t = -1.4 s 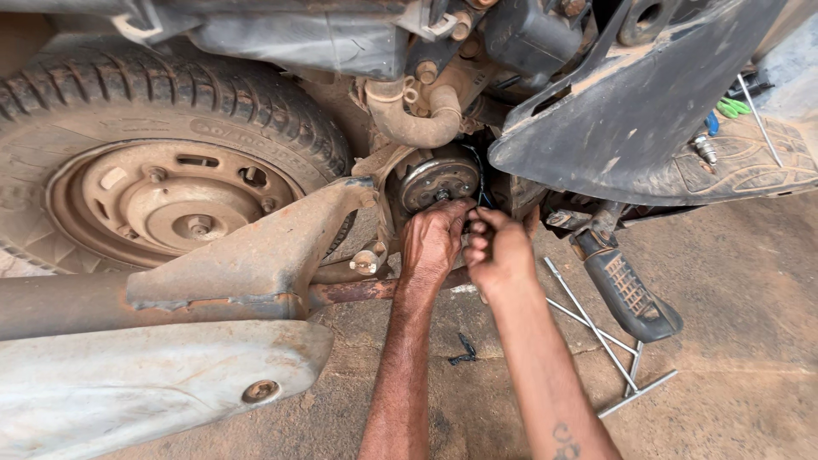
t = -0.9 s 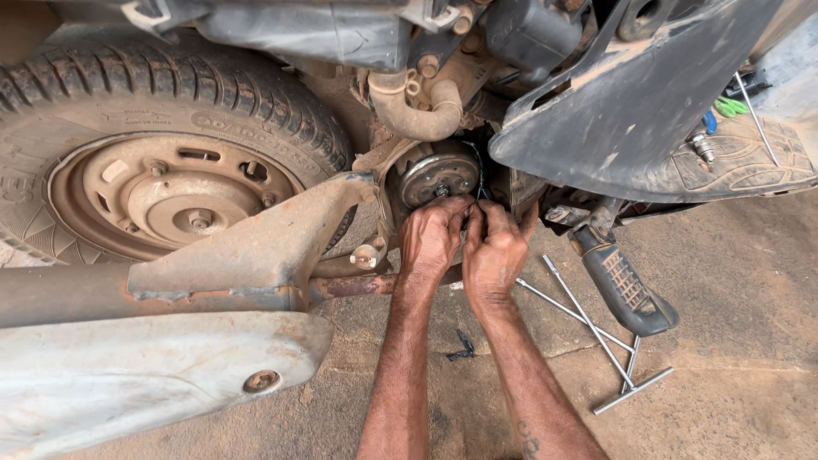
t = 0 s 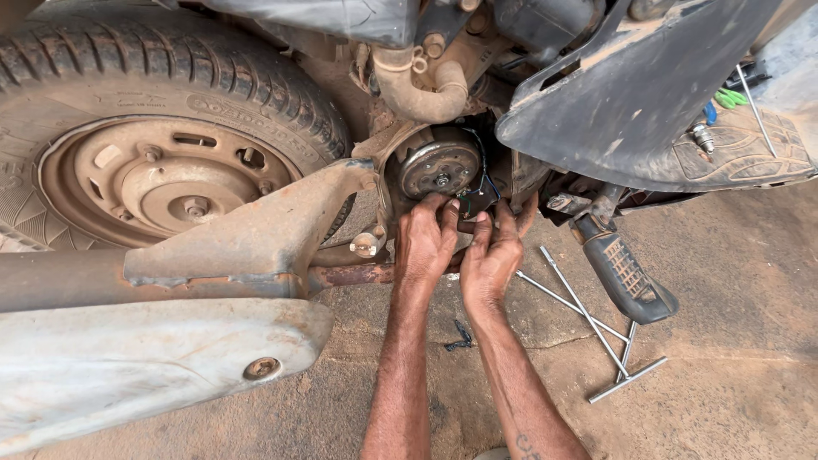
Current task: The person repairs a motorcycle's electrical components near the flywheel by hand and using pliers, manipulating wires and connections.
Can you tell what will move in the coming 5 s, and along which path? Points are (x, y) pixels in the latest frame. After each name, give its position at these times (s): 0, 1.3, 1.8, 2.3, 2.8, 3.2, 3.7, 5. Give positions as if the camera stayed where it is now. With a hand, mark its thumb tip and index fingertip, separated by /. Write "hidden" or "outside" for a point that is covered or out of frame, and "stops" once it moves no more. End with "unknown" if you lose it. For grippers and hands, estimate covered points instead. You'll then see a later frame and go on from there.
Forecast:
thin blue and green wires: (488, 187) (471, 207) (466, 210) (466, 208) (485, 197) (483, 195) (478, 193) (466, 190)
left hand: (452, 203)/(450, 204) (451, 212)/(466, 219) (469, 217)/(472, 222) (464, 227)/(462, 224) (475, 214)/(473, 209) (466, 213)/(473, 211) (468, 204)/(469, 211) (459, 214)/(466, 217)
right hand: (485, 216)/(497, 201) (490, 226)/(485, 223) (482, 231)/(472, 227) (487, 227)/(475, 226) (494, 234)/(492, 214) (485, 227)/(480, 204) (484, 219)/(480, 202) (468, 201)/(465, 200)

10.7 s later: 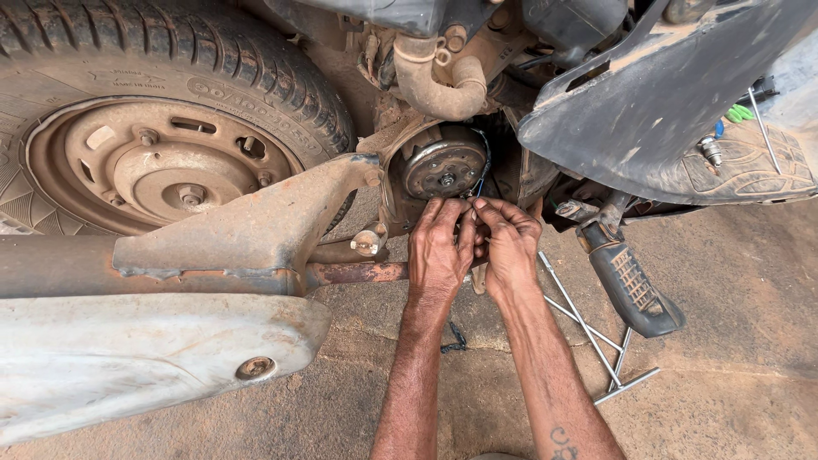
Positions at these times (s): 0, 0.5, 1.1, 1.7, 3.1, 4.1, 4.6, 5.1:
thin blue and green wires: (477, 190) (473, 193) (473, 190) (478, 201) (476, 195) (496, 191) (475, 198) (483, 198)
left hand: (467, 215)/(464, 206) (457, 208)/(464, 220) (461, 210)/(459, 200) (462, 215)/(467, 222) (462, 209)/(465, 205) (500, 209)/(492, 205) (461, 208)/(463, 206) (462, 212)/(469, 207)
right hand: (479, 204)/(473, 203) (480, 202)/(473, 206) (479, 204)/(474, 204) (484, 231)/(477, 222) (479, 221)/(476, 211) (490, 217)/(478, 218) (480, 222)/(477, 213) (480, 219)/(478, 210)

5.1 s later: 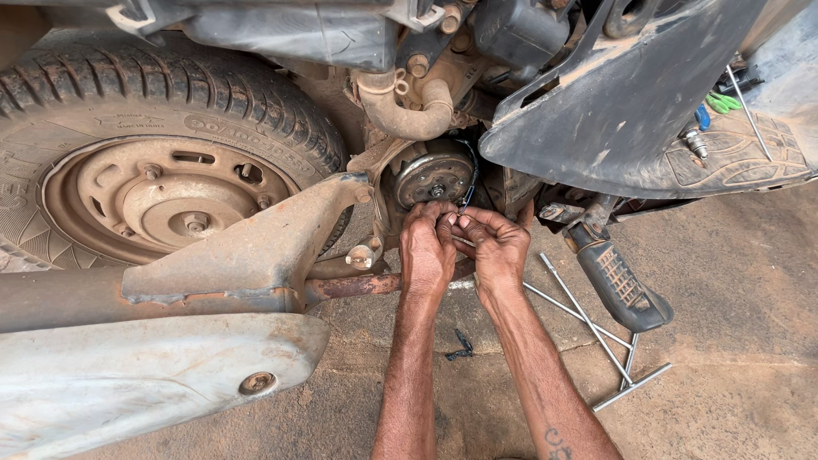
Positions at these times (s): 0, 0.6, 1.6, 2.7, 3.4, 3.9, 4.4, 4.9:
thin blue and green wires: (465, 199) (469, 196) (457, 200) (444, 209) (454, 207) (470, 212) (479, 212) (483, 209)
left hand: (445, 215)/(452, 210) (452, 217)/(453, 204) (452, 214)/(453, 218) (434, 223)/(433, 206) (444, 215)/(438, 205) (460, 208)/(457, 208) (471, 209)/(469, 206) (474, 211)/(474, 213)
right hand: (464, 220)/(462, 212) (469, 225)/(462, 212) (466, 220)/(459, 208) (456, 216)/(454, 220) (459, 227)/(455, 224) (474, 233)/(471, 227) (484, 234)/(480, 229) (492, 233)/(487, 228)

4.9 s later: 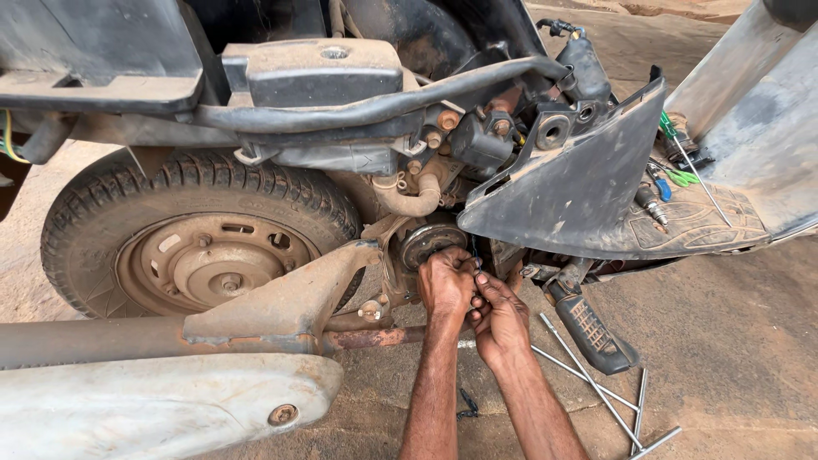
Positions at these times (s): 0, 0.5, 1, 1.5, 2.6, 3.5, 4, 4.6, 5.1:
blue-handled pliers: (660, 183) (660, 183) (675, 191) (662, 198) outside (563, 413) (477, 304) (467, 300) (469, 297)
thin blue and green wires: (476, 259) (471, 258) (467, 257) (463, 256) (461, 265) (456, 258) (449, 256) (445, 258) (441, 258)
left hand: (468, 262)/(469, 263) (458, 272)/(448, 264) (457, 268)/(459, 259) (458, 264)/(453, 263) (458, 279)/(458, 278) (462, 272)/(460, 273) (443, 271)/(447, 268) (437, 275)/(441, 273) (432, 273)/(435, 270)
right hand: (484, 280)/(481, 276) (577, 354)/(574, 354) (666, 187)/(680, 199) (666, 197)/(668, 203) outside/(568, 454) (591, 455)/(559, 409) (479, 329)/(473, 299) (469, 318)/(463, 295) (482, 319)/(466, 290)

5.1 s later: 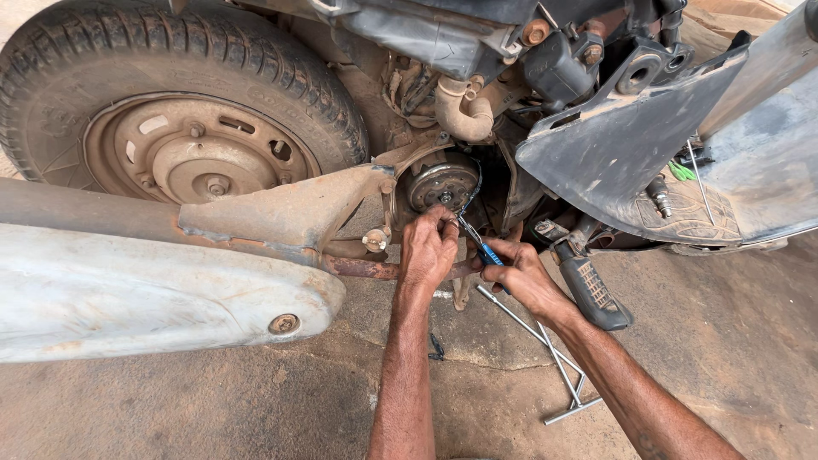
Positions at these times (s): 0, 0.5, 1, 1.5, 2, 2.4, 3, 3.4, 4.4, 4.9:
thin blue and green wires: (463, 208) (460, 208) (459, 207) (460, 207) (458, 208) (459, 208) (460, 208) (475, 201) (484, 199) (483, 201)
left hand: (451, 222)/(453, 220) (451, 222)/(452, 221) (448, 222)/(449, 224) (447, 222)/(448, 221) (448, 223)/(448, 222) (447, 223)/(450, 223) (449, 224)/(450, 224) (446, 217)/(450, 214) (478, 198)/(479, 196) (474, 203)/(477, 196)
right hand: (488, 278)/(475, 248) (484, 279)/(471, 261) (477, 268)/(465, 251) (479, 269)/(464, 250) (481, 271)/(467, 256) (484, 275)/(468, 254) (490, 281)/(471, 262) (495, 282)/(474, 249) (480, 268)/(503, 233) (478, 266)/(504, 232)

